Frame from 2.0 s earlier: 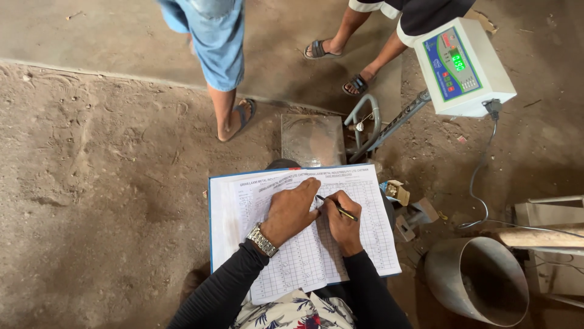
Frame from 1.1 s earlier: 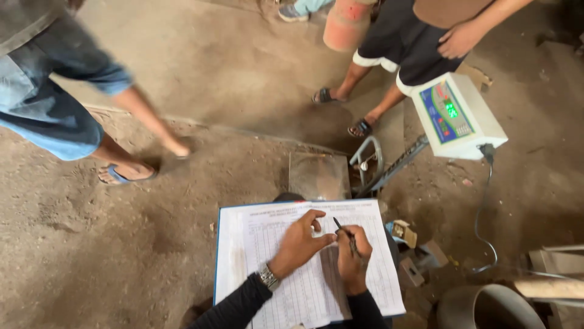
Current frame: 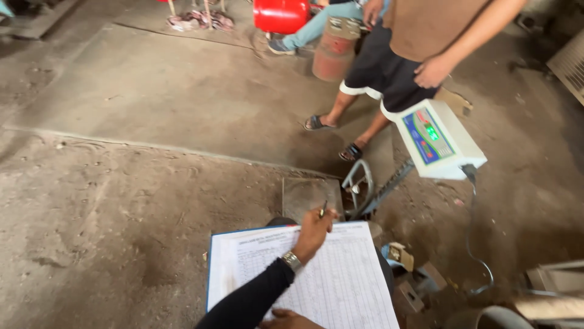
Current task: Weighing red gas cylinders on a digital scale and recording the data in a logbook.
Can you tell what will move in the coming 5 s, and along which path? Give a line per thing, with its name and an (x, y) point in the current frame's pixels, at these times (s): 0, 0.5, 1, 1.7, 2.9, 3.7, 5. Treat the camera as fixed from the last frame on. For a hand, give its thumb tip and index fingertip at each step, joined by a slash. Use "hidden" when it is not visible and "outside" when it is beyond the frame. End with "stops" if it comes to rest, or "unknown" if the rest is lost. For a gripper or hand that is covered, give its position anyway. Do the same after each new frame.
black pen: (323, 210) (331, 216) (333, 216) (335, 216) (336, 217) (328, 218) (343, 125)
left hand: (333, 211)/(338, 219) (341, 211)/(343, 221) (344, 212)/(342, 223) (346, 214)/(346, 220) (348, 217)/(346, 222) (340, 211)/(340, 218) (346, 125)/(342, 117)
right hand: (286, 318)/(281, 309) (354, 206)/(351, 200) (347, 210)/(345, 206) (347, 210)/(344, 207) (349, 210)/(346, 205) (346, 213)/(343, 208) (344, 215)/(341, 209)

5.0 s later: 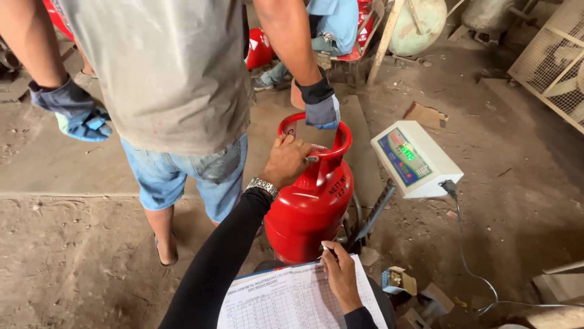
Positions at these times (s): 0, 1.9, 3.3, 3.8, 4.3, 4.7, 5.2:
black pen: (310, 159) (298, 292) outside (355, 297) stops
left hand: (313, 159)/(308, 151) (309, 284)/(309, 290) (291, 322)/(318, 326) outside/(310, 306) stops
right hand: (324, 250)/(321, 244) (336, 256)/(333, 253) outside (346, 289)/(345, 286) stops

